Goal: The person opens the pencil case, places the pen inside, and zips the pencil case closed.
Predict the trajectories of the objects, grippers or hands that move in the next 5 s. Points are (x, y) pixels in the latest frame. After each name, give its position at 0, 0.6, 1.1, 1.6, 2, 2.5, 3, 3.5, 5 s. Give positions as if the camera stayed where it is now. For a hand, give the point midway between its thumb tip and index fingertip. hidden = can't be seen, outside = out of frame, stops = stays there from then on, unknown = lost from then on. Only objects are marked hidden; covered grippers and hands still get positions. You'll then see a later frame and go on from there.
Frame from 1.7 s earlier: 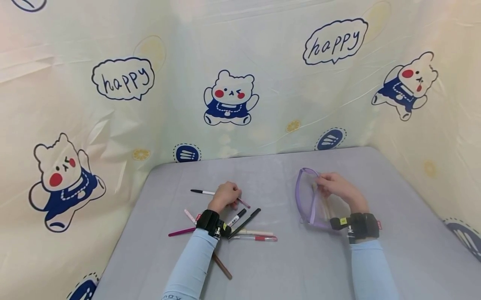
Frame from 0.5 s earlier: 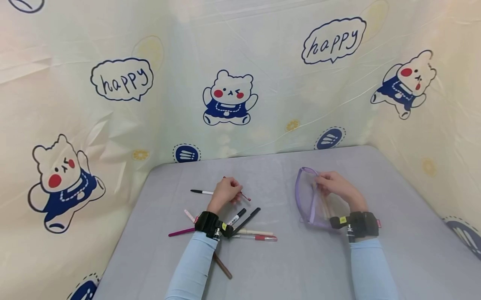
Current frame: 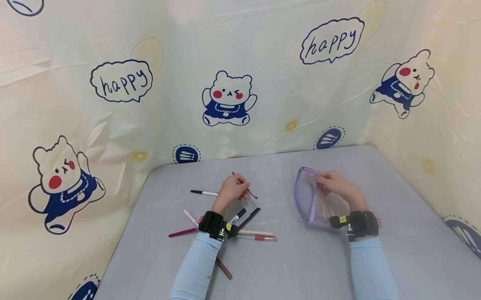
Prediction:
slim red pen: (244, 186) (252, 187) (266, 187) (276, 189) (286, 192) (293, 196) (300, 196) hidden (312, 195)
left hand: (241, 185) (248, 187) (263, 186) (273, 188) (282, 192) (289, 194) (296, 195) (300, 196) (269, 189)

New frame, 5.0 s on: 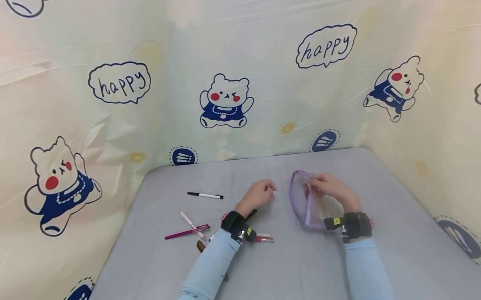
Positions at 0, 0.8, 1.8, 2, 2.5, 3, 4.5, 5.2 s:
thin white pen with black cap: (205, 195) (205, 195) (206, 197) (206, 197) (205, 197) (205, 199) (222, 181) (240, 179)
left hand: (266, 190) (234, 183) (211, 193) (211, 195) (210, 198) (209, 202) (220, 187) (239, 185)

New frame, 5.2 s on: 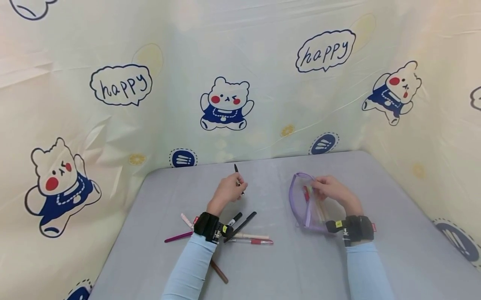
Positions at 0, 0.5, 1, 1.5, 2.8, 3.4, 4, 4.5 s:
thin white pen with black cap: (239, 179) (255, 181) (261, 184) (269, 188) (294, 194) (304, 196) hidden hidden
left hand: (238, 186) (254, 188) (260, 190) (267, 193) (292, 200) (297, 202) (299, 203) (287, 196)

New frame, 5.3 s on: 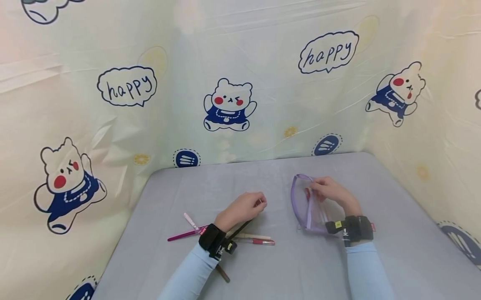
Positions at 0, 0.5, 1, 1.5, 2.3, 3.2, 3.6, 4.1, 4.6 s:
black pen: (241, 227) (241, 227) (242, 226) (242, 224) (247, 230) (253, 214) (261, 204) (266, 202) (276, 191)
left hand: (260, 205) (257, 218) (252, 225) (255, 234) (255, 232) (258, 207) (266, 200) (270, 194) (280, 183)

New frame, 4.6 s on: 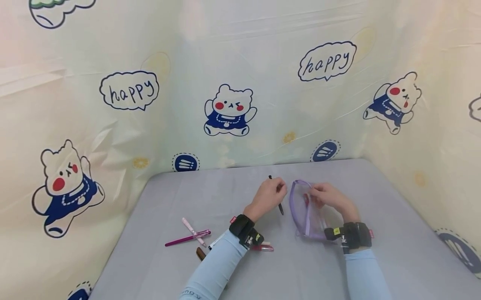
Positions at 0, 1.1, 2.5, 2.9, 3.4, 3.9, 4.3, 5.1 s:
black pen: (277, 195) (292, 198) hidden hidden (307, 206) stops
left hand: (279, 188) (294, 190) (303, 193) (300, 195) (284, 199) (273, 208) (262, 210) (246, 231)

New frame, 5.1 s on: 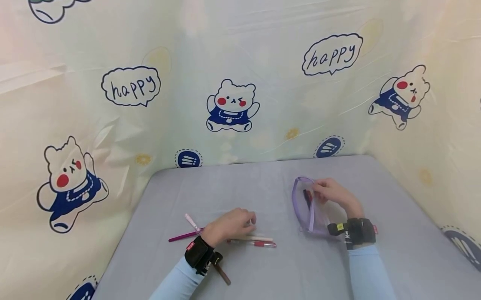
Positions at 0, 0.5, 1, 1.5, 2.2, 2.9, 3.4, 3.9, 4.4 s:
white marker with black cap: hidden hidden (230, 231) (233, 229) (235, 227) (244, 216) (257, 210) (265, 210) (274, 203)
left hand: (248, 228) (247, 233) (244, 227) (241, 229) (240, 228) (245, 212) (255, 203) (263, 202) (272, 195)

